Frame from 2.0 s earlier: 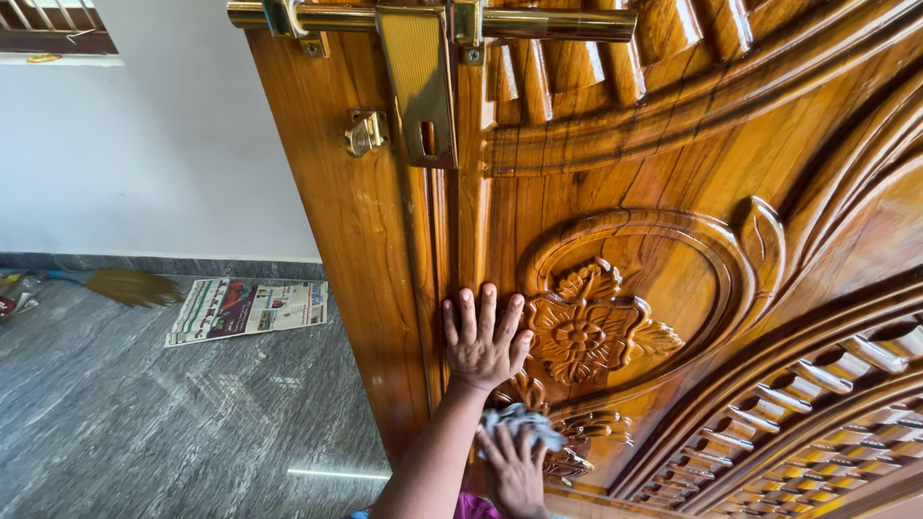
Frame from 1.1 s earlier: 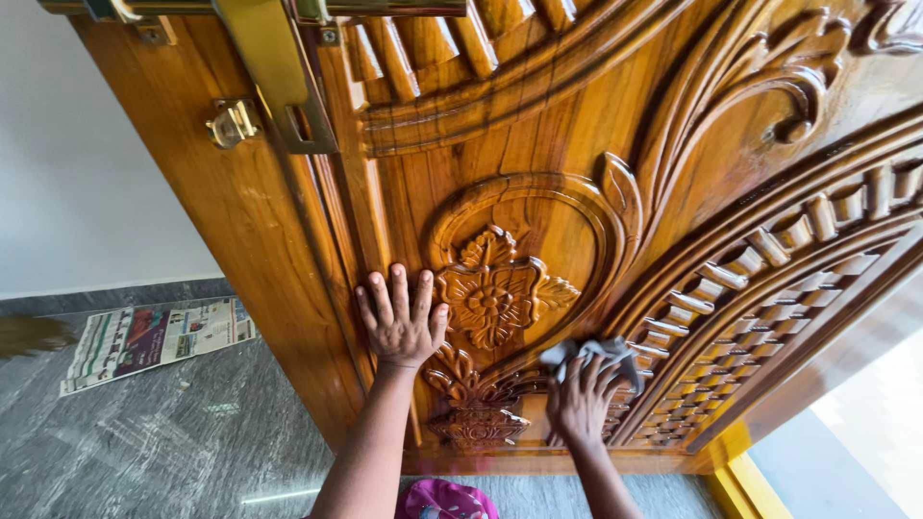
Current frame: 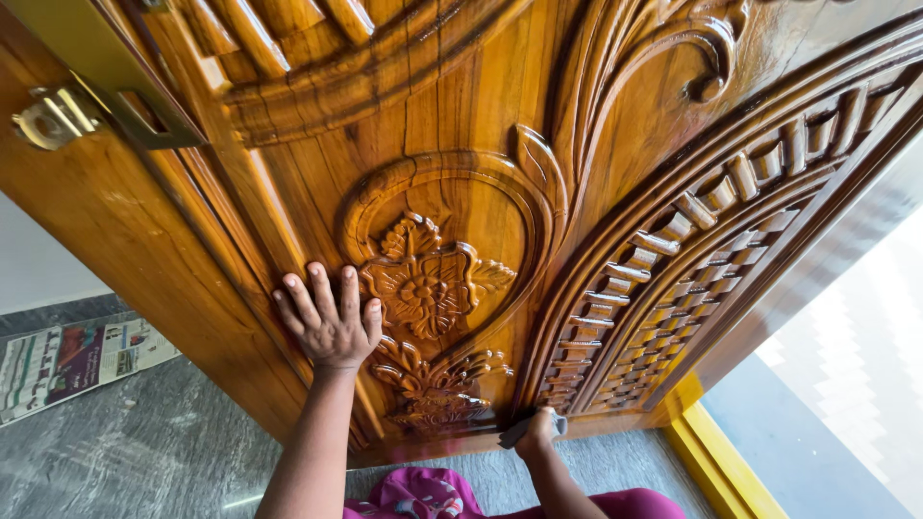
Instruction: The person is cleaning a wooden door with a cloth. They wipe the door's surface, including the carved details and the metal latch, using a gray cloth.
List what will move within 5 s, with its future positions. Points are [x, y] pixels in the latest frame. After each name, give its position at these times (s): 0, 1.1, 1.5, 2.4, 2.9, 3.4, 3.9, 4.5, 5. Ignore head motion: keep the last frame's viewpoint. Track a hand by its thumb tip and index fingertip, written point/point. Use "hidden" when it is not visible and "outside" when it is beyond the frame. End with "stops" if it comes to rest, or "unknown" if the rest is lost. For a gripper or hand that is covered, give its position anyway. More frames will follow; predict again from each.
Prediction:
gray cloth: [537, 428] [455, 346] [587, 271] [504, 302] [534, 290] [487, 317] [580, 285] [548, 285] [635, 283]
right hand: [555, 397]/[540, 395] [419, 382]/[413, 353] [529, 285]/[588, 255] [481, 314]/[503, 279] [477, 307]/[500, 276] [454, 336]/[454, 305] [527, 300]/[569, 272] [505, 308]/[510, 286] [588, 295]/[633, 268]

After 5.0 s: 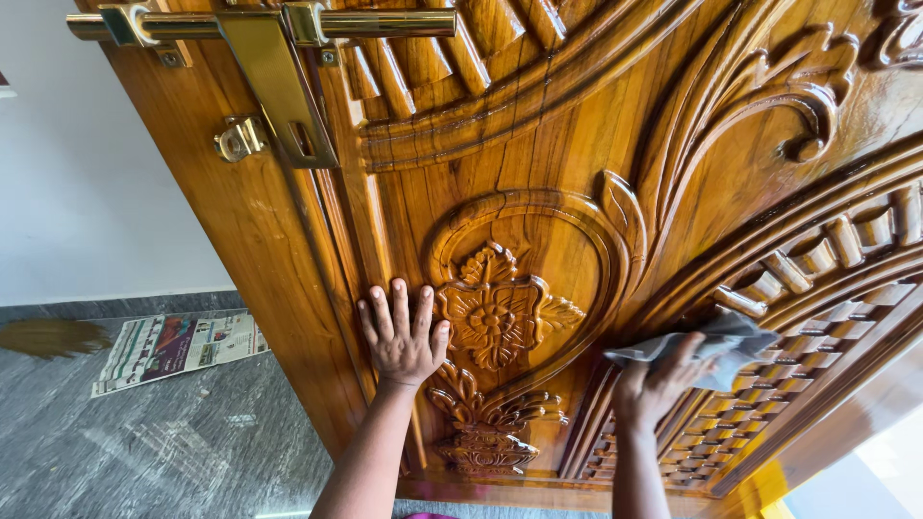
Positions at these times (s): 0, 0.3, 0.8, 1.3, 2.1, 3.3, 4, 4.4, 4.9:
gray cloth: [704, 350] [567, 350] [759, 361] [608, 340] [698, 290] [405, 232] [327, 349] [386, 446] [395, 359]
left hand: [444, 322]/[426, 286] [445, 322]/[426, 286] [444, 321]/[426, 284] [443, 321]/[424, 284] [445, 323]/[427, 287] [388, 392]/[347, 378] [264, 396]/[264, 383] [292, 402]/[305, 371] [296, 399]/[307, 367]
right hand: [651, 355]/[702, 334] [521, 371]/[551, 343] [735, 366]/[785, 356] [571, 359]/[584, 331] [655, 284]/[706, 258] [338, 254]/[346, 203] [315, 396]/[288, 367] [367, 479]/[361, 455] [418, 393]/[368, 385]

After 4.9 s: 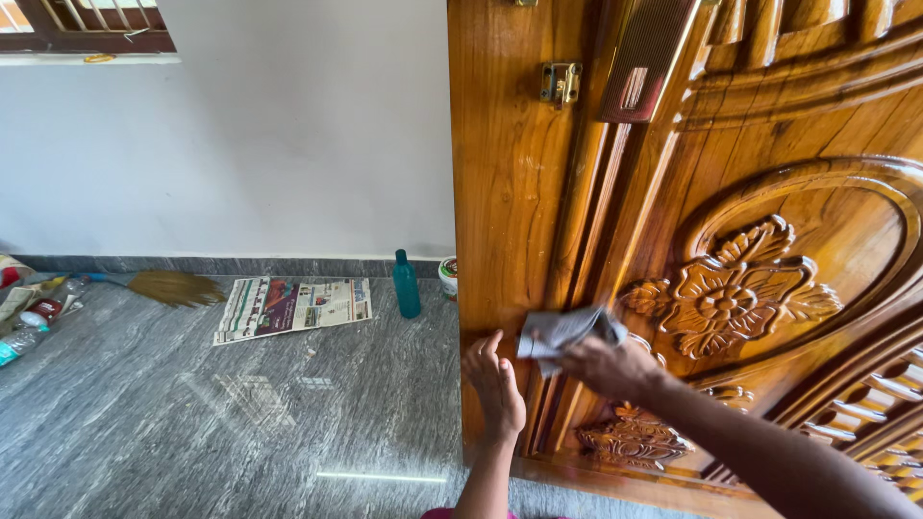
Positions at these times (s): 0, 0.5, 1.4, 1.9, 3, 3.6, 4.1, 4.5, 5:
gray cloth: [568, 334] [540, 364] [643, 327] [608, 438] [868, 340] [648, 407] [753, 373] outside [695, 382]
left hand: [504, 361]/[499, 331] [512, 367]/[480, 330] [557, 350]/[517, 324] [617, 368]/[576, 324] [659, 342]/[640, 306] [686, 316]/[674, 275] [682, 314]/[670, 274] stops
right hand: [593, 372]/[540, 358] [527, 415]/[509, 388] [657, 364]/[641, 324] [583, 462]/[564, 427] [784, 350]/[813, 310] [590, 428]/[594, 406] [705, 393]/[705, 361] [915, 365]/outside [630, 393]/[636, 363]

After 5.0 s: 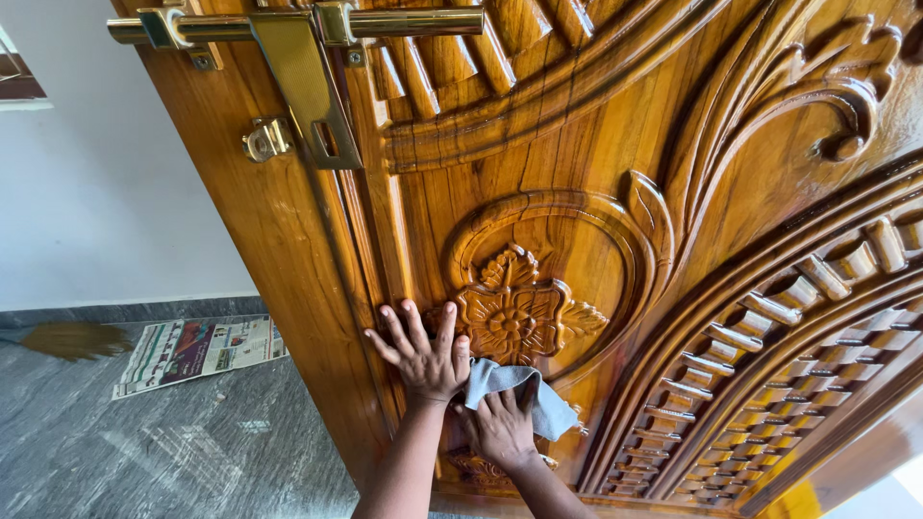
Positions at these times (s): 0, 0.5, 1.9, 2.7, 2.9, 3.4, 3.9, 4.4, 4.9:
gray cloth: [522, 395] [723, 360] [589, 250] outside [857, 10] [894, 159] [892, 209] outside [685, 509]
left hand: [461, 337]/[448, 302] [463, 337]/[449, 302] [457, 341]/[446, 306] [460, 338]/[445, 302] [462, 336]/[445, 301] [495, 342]/[454, 306] [642, 320]/[665, 280] stops
right hand: [463, 412]/[470, 382] [673, 349]/[712, 331] [500, 253]/[516, 201] [762, 28]/outside unknown

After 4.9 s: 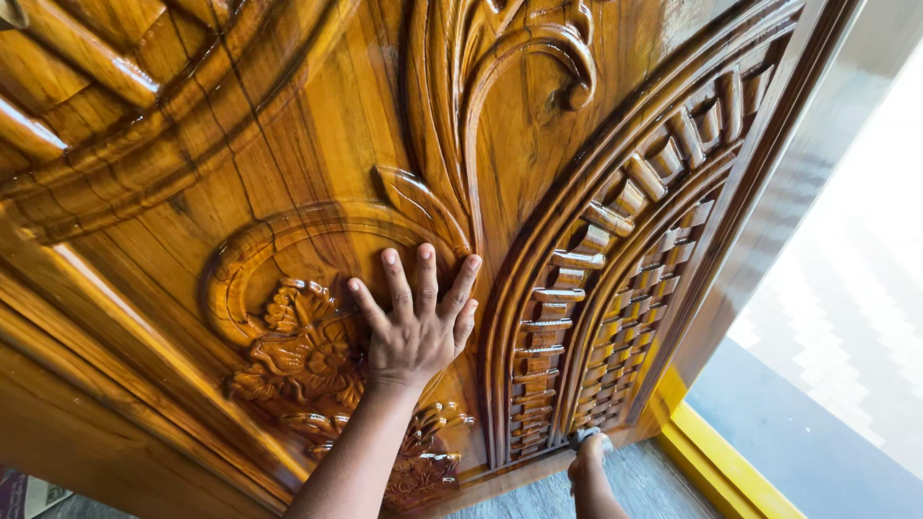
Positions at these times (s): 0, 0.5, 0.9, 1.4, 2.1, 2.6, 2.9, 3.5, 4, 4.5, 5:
gray cloth: [590, 438] [611, 343] [592, 439] [550, 434] [645, 366] [640, 262] [504, 382] [709, 122] [527, 339] [496, 447] [590, 297]
left hand: [474, 300]/[475, 258] [476, 298]/[478, 258] [477, 299]/[479, 258] [478, 303]/[480, 261] [477, 302]/[478, 262] [475, 301]/[478, 261] [474, 305]/[476, 264] [474, 309]/[475, 266] [474, 335]/[470, 274] [477, 318]/[469, 264] [480, 317]/[474, 266]
right hand: [624, 417]/[615, 429] [581, 368]/[603, 336] [582, 423]/[580, 426] [574, 401]/[546, 378] [611, 349]/[640, 344] [559, 304]/[587, 254] [453, 424]/[464, 379] [638, 139]/[715, 75] [456, 369]/[480, 325] [464, 466]/[470, 429] [544, 301]/[568, 281]

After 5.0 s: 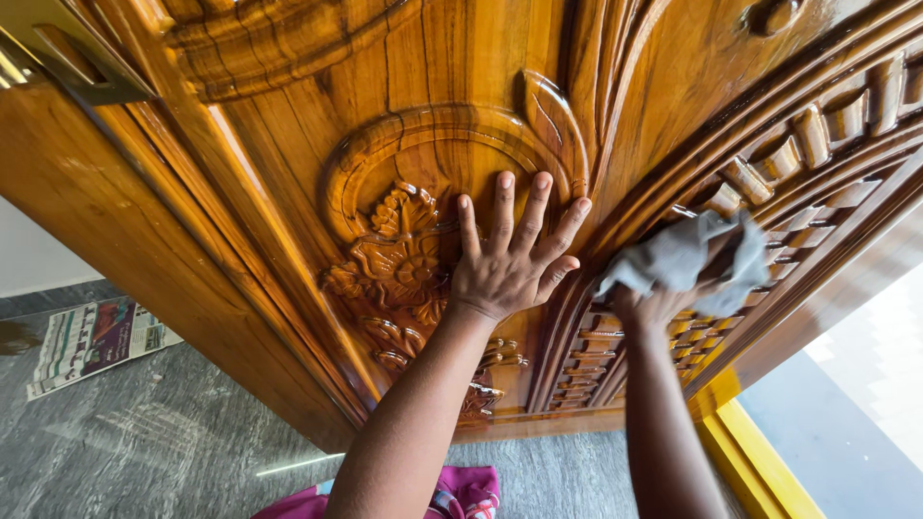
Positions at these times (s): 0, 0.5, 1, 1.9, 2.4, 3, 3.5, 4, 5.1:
gray cloth: [687, 262] [662, 295] [591, 406] [530, 411] [509, 348] [500, 416] [533, 388] [460, 318] [403, 371]
left hand: [578, 259]/[584, 201] [575, 255]/[583, 202] [575, 252]/[582, 200] [579, 248]/[585, 198] [573, 247]/[581, 200] [572, 247]/[579, 198] [577, 259]/[586, 207] [308, 374]/[284, 356] [313, 382]/[303, 362]
right hand: [632, 258]/[664, 241] [621, 281]/[617, 271] [590, 382]/[577, 368] [555, 383]/[520, 369] [472, 371]/[498, 343] [499, 398]/[498, 402] [482, 378]/[481, 375] [377, 349]/[382, 306] [384, 382]/[365, 359]

